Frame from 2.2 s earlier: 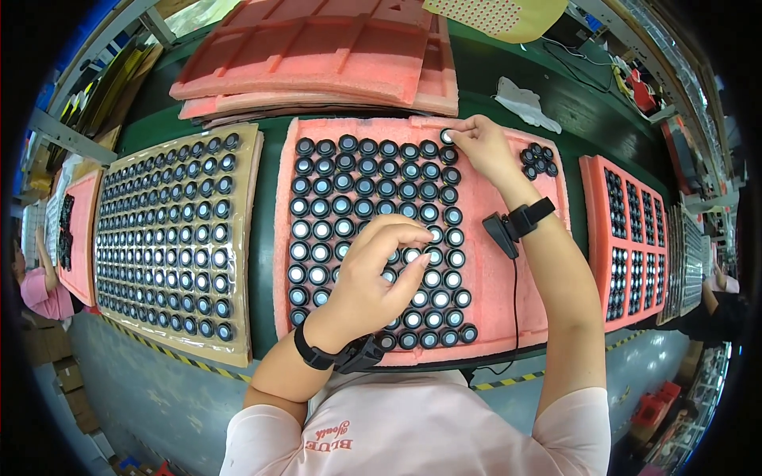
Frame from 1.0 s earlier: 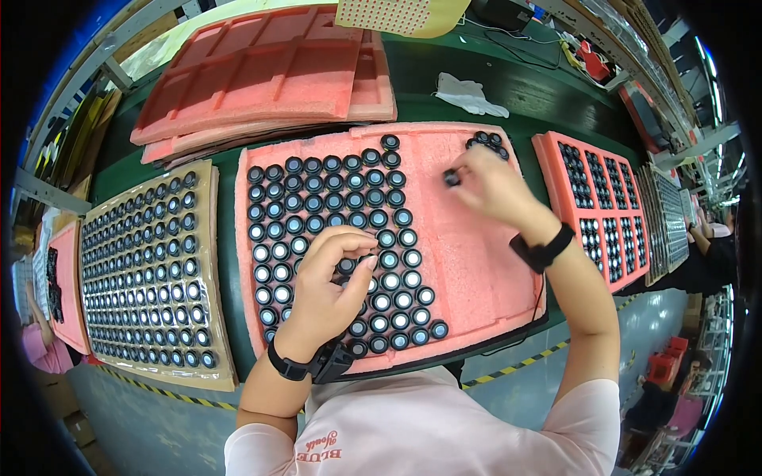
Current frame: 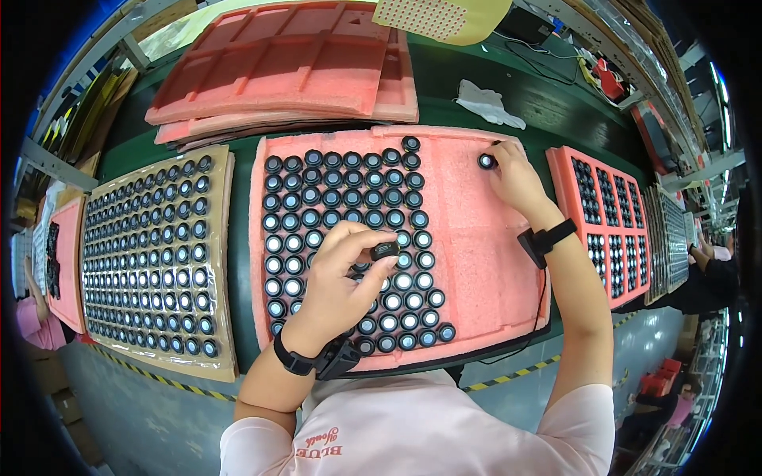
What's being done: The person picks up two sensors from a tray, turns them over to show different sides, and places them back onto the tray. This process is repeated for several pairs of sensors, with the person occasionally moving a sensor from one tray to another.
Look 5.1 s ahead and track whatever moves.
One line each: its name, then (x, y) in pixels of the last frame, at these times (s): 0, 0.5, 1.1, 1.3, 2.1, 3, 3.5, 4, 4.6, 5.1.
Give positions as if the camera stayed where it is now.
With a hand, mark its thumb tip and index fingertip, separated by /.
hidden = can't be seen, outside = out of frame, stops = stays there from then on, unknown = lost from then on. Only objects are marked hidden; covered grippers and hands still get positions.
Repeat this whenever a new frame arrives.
round black sensor: (383, 250) (385, 247) (393, 254) (400, 247) (401, 252) (400, 265) (399, 259) (401, 262) (393, 266) (398, 270)
round black sensor: (487, 161) (472, 187) (433, 264) (429, 257) (431, 261) (437, 272) (430, 263) (432, 266) (430, 272) (430, 274)
left hand: (388, 261)/(392, 238) (386, 262)/(388, 239) (395, 279)/(398, 253) (394, 284)/(400, 256) (393, 287)/(398, 255) (398, 286)/(404, 262) (402, 285)/(405, 261) (402, 287)/(407, 264) (399, 279)/(401, 256) (398, 282)/(406, 257)
right hand: (497, 167)/(490, 150) (467, 198)/(467, 178) (426, 282)/(433, 257) (426, 282)/(431, 253) (427, 288)/(439, 255) (427, 282)/(425, 259) (424, 286)/(426, 255) (424, 290)/(427, 259) (422, 282)/(433, 261) (423, 284)/(436, 262)

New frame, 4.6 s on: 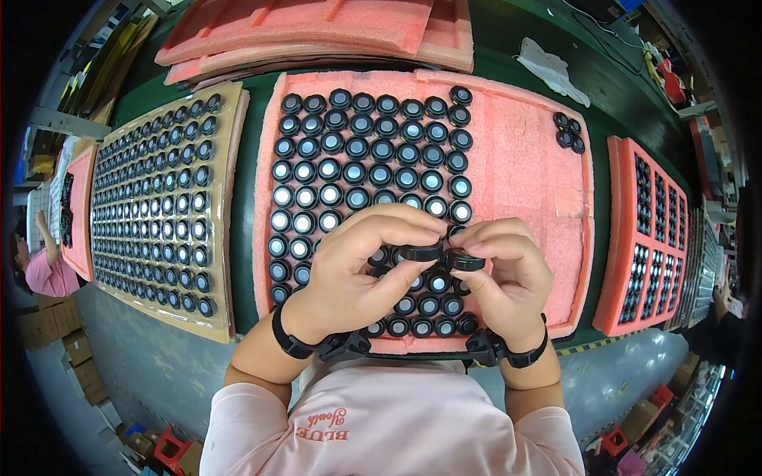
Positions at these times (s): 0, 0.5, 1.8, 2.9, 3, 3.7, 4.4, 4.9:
round black sensor: (420, 252) (427, 256) (451, 294) (498, 318) (496, 317) (484, 312) stops
round black sensor: (464, 261) (464, 264) (486, 323) stops
round black sensor: (564, 139) (564, 139) (564, 139) (564, 139) (564, 139) (564, 139) (573, 150) (462, 342)
round black sensor: (577, 145) (577, 145) (577, 145) (577, 145) (577, 145) (575, 143) (592, 166) (516, 354)
left hand: (425, 263)/(432, 237) (424, 265)/(438, 238) (442, 304)/(477, 272) (442, 309)/(470, 289) (449, 308)/(477, 289) (549, 142)/(550, 140) (570, 152)/(576, 150) (456, 345)/(477, 327)
right hand: (453, 271)/(470, 249) (453, 274)/(475, 251) (496, 327)/(500, 312) (513, 322)/(509, 304) (514, 320)/(510, 302) (578, 147)/(581, 135) (581, 174)/(586, 163) (493, 349)/(508, 332)

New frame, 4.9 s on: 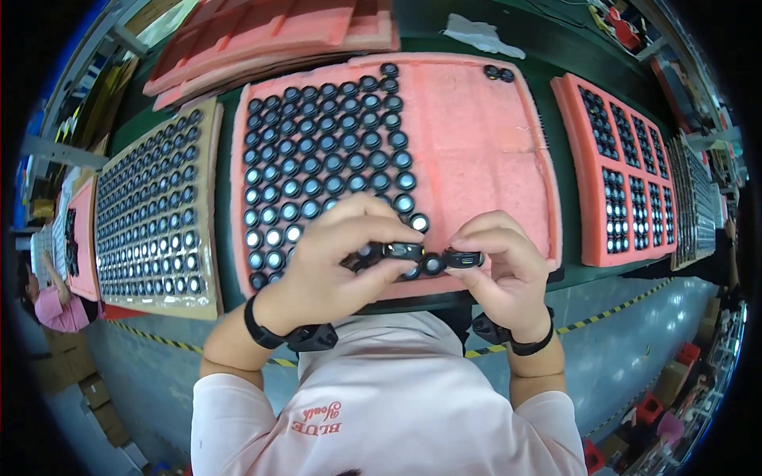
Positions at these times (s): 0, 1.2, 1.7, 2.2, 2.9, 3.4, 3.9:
round black sensor: (402, 251) (347, 293) (357, 301) (359, 261) (390, 229) (397, 227) (405, 239)
round black sensor: (464, 258) (356, 317) (366, 337) (385, 275) (421, 213) (430, 205) (451, 217)
left hand: (404, 264)/(415, 236) (353, 307)/(346, 281) (357, 301)/(363, 278) (362, 274)/(366, 243) (392, 256)/(391, 233) (396, 253)/(397, 232) (399, 244)/(413, 215)
right hand: (449, 270)/(454, 243) (395, 307)/(407, 275) (400, 310)/(402, 278) (407, 279)/(405, 249) (423, 261)/(430, 222) (429, 255)/(433, 217) (446, 249)/(455, 212)

